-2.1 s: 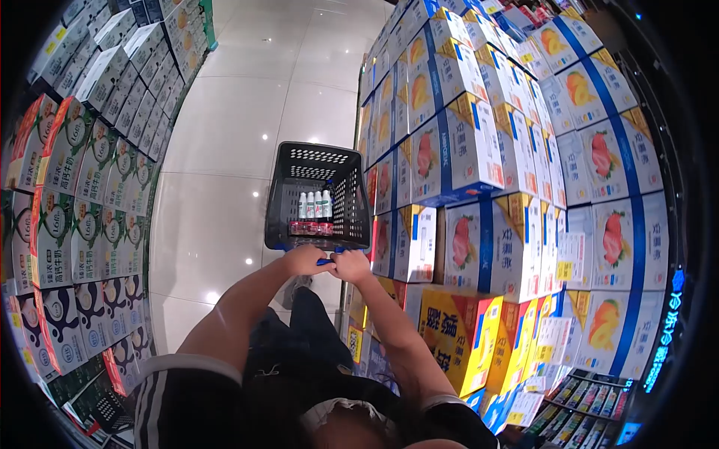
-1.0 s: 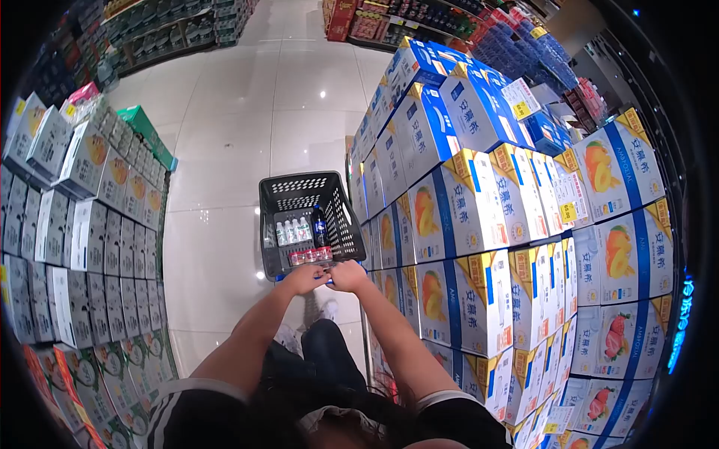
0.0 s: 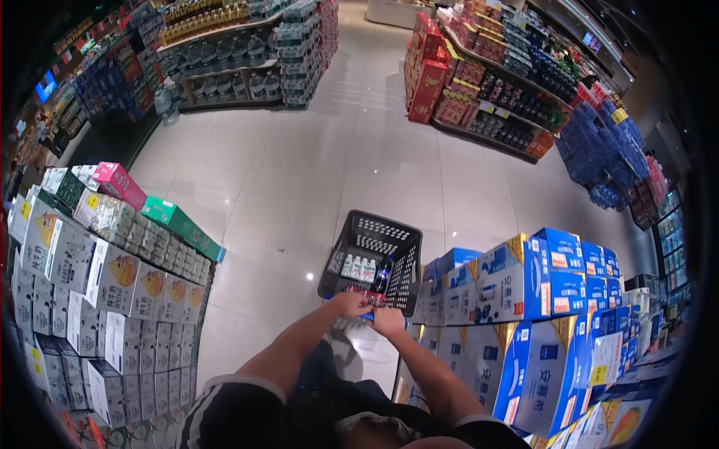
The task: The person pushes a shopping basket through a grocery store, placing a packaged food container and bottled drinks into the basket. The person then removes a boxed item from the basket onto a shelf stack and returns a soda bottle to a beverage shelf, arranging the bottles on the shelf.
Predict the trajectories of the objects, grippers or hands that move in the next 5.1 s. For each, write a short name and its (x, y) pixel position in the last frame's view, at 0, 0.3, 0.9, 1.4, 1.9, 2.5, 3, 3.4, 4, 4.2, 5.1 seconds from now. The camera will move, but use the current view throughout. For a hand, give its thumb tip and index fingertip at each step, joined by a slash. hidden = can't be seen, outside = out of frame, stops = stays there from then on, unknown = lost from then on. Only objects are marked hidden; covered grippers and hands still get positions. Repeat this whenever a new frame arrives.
black wheeled shopping basket with blue handle: (373, 265) (392, 212) (438, 161) (460, 141) (481, 132) (506, 131) (529, 137) (545, 146) (570, 169) (579, 178) (611, 224)
left hand: (370, 310)/(363, 307) (387, 249)/(381, 250) (419, 179)/(410, 181) (448, 155)/(441, 157) (470, 141)/(466, 145) (497, 132)/(492, 135) (519, 133)/(515, 134) (536, 139)/(534, 139) (560, 157)/(558, 157) (569, 168)/(567, 167) (605, 210)/(603, 210)
right hand: (367, 320)/(373, 312) (382, 262)/(390, 260) (416, 187)/(422, 190) (443, 159)/(446, 161) (466, 143)/(470, 146) (489, 137)/(493, 142) (513, 138)/(515, 141) (529, 142)/(530, 146) (554, 157)/(554, 162) (565, 166)/(565, 170) (602, 207)/(602, 211)

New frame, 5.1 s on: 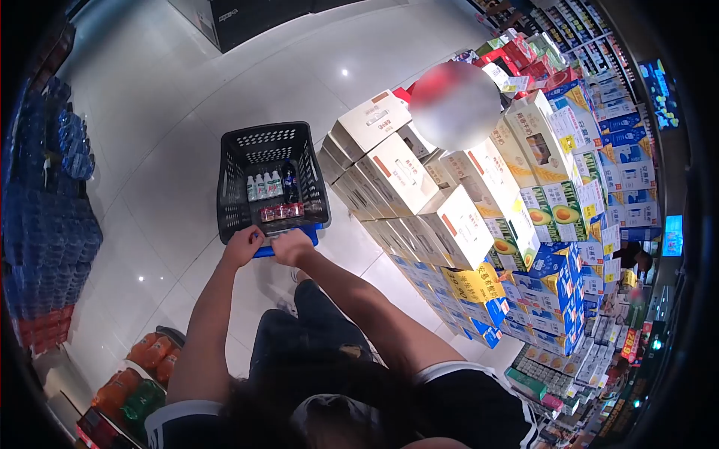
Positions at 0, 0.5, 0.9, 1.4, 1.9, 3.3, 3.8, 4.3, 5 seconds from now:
black wheeled shopping basket with blue handle: (272, 184) (281, 134) (290, 119) (282, 147) (250, 188) (241, 239) (269, 260) (299, 310) (324, 363)
left hand: (263, 239)/(260, 240) (252, 140)/(248, 144) (264, 121)/(253, 137) (209, 177)/(204, 181) (156, 224)/(157, 219) (151, 204)/(160, 201) (197, 218)/(201, 216) (275, 293)/(280, 294) (332, 384)/(334, 385)
right hand: (274, 256)/(280, 249) (256, 161)/(264, 157) (261, 135)/(268, 132) (211, 179)/(217, 181) (151, 223)/(156, 232) (141, 207)/(150, 210) (171, 220)/(181, 228) (242, 281)/(250, 285) (299, 379)/(305, 379)

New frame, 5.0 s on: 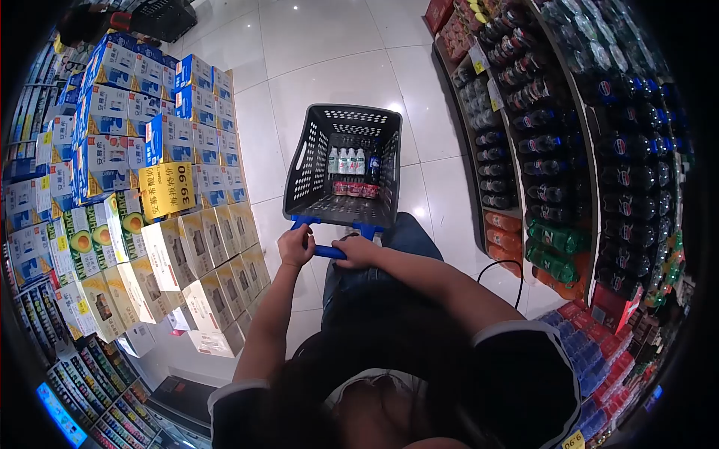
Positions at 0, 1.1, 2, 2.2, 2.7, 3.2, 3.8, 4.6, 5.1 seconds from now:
black wheeled shopping basket with blue handle: (346, 168) (357, 144) (364, 115) (368, 111) (363, 106) (362, 75) stops
Pepsi bottle with blue cap: (373, 167) (373, 167) (385, 108) (390, 103) (396, 68) (431, 4) (619, 90) (653, 153) (660, 152)
left hand: (311, 233)/(309, 230) (319, 166)/(315, 171) (328, 119)/(318, 130) (324, 111)/(318, 118) (329, 79)/(322, 82) (411, 74)/(408, 27) (592, 81)/(597, 116) (632, 137)/(633, 164) (635, 161)/(629, 153)
right hand: (338, 259)/(336, 246) (378, 104)/(381, 105) (392, 100)/(395, 103) (397, 96)/(401, 98) (392, 87)/(393, 87) (442, 33)/(451, 22) (618, 129)/(599, 116) (639, 177)/(629, 167) (660, 168)/(654, 161)

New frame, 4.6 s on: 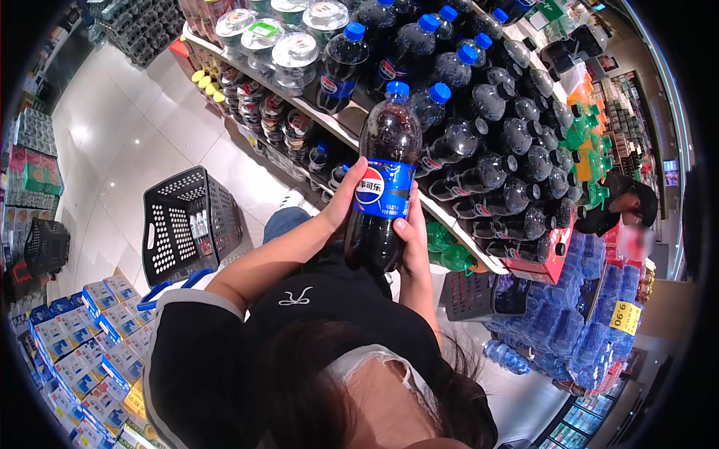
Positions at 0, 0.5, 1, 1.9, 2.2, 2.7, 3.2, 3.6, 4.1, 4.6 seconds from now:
Pepsi bottle with blue cap: (383, 183) (396, 173) (368, 107) (371, 82) (368, 78) (386, 68) stops
Pepsi bottle with blue cap: (340, 71) (340, 71) (340, 71) (340, 71) (340, 71) (335, 87) (320, 120) (359, 163) (357, 152) (328, 133)
left hand: (360, 156)/(399, 176) (389, 185)/(393, 153) (369, 141)/(360, 103) (347, 114)/(359, 126) (346, 114)/(356, 126) (302, 102)/(323, 110) (301, 123)/(321, 135) (290, 104)/(317, 147) (268, 169)/(320, 147) (272, 126)/(310, 149)
right hand: (397, 220)/(402, 177) (433, 167)/(440, 127) (392, 81)/(391, 75) (383, 54)/(400, 48) (376, 43)/(402, 34) (318, 57)/(329, 47) (291, 109)/(323, 99) (452, 79)/(433, 64) (405, 57)/(375, 59) (339, 22)/(310, 35)

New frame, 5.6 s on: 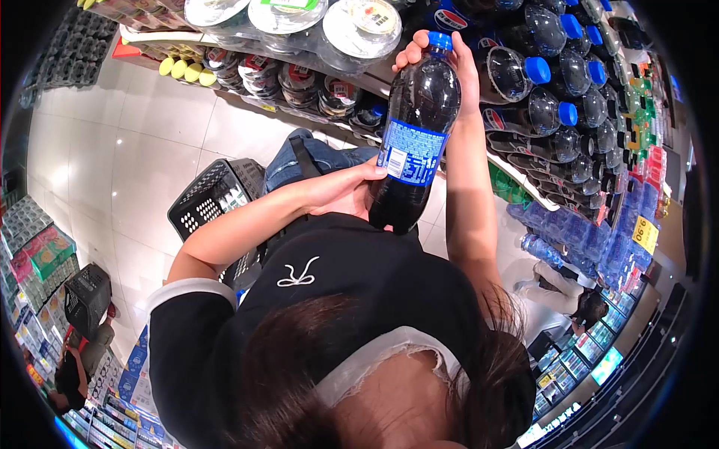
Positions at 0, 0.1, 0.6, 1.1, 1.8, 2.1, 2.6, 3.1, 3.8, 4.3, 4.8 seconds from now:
Pepsi bottle with blue cap: (502, 74) (502, 74) (502, 74) (502, 74) (525, 79) (526, 80) (544, 86) (593, 109) (543, 104) (535, 103) (535, 100)
Pepsi bottle with blue cap: (415, 137) (416, 134) (434, 134) (452, 71) (444, 47) (443, 44) (448, 43) (452, 46) (445, 32) stops
left hand: (389, 166)/(412, 166) (390, 165)/(414, 165) (396, 181)/(415, 136) (445, 134)/(437, 41) (493, 55)/(501, 20) (514, 51)/(498, 31) (509, 22)/(502, 34) (508, 12)/(504, 17) (546, 94)/(556, 83) (559, 83)/(550, 84) (569, 84)/(562, 82)
right hand: (459, 36)/(424, 45) (457, 32)/(421, 41) (526, 60)/(442, 42) (486, 52)/(497, 34) (549, 54)/(552, 51) (552, 60)/(545, 58) (562, 65)/(548, 60) (613, 151)/(625, 141) (566, 101)/(563, 101) (593, 144)/(589, 139) (592, 148)/(596, 145)

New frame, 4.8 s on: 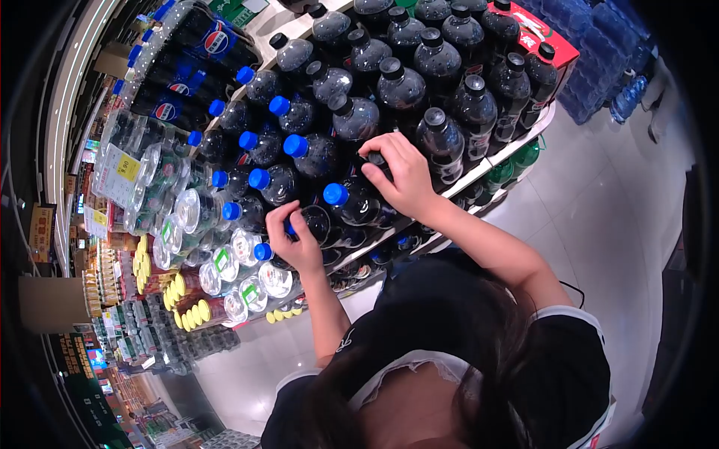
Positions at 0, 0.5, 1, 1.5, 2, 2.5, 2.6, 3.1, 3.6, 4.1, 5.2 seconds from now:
cola bottle with black cap: (442, 146) (441, 147) (433, 152) (474, 143) (466, 136) (463, 133) (463, 133) (463, 133) (463, 133) (463, 133) hidden
cola bottle with black cap: (476, 116) (476, 116) (476, 116) (481, 114) (510, 100) (517, 105) (523, 106) (584, 86) stops
cola bottle with black cap: (509, 95) (509, 95) (509, 95) (509, 95) (509, 95) (513, 94) (516, 95) (552, 88) (540, 93) (552, 84) (552, 84)
cola bottle with black cap: (538, 83) (538, 83) (538, 83) (538, 83) (538, 83) (538, 83) (538, 83) (538, 83) (546, 84) (562, 76) (562, 76)
left hand: (290, 213)/(296, 208) (398, 140)/(382, 123) (388, 140)/(382, 132) (460, 94)/(450, 75) (449, 99)/(438, 86) (483, 80)/(470, 69) (485, 79)/(475, 74) (531, 72)/(515, 48) (523, 65)/(514, 56) (518, 25)/(500, 2) (440, 29)/(431, 28)
right hand: (366, 168)/(370, 152) (427, 122)/(426, 115) (421, 131)/(425, 112) (464, 104)/(472, 86) (501, 83)/(506, 59) (503, 71)/(507, 59) (504, 74)/(506, 61) (549, 50)/(551, 35) (522, 41)/(521, 50) (541, 11)/(537, 12) (463, 14)/(455, 3)

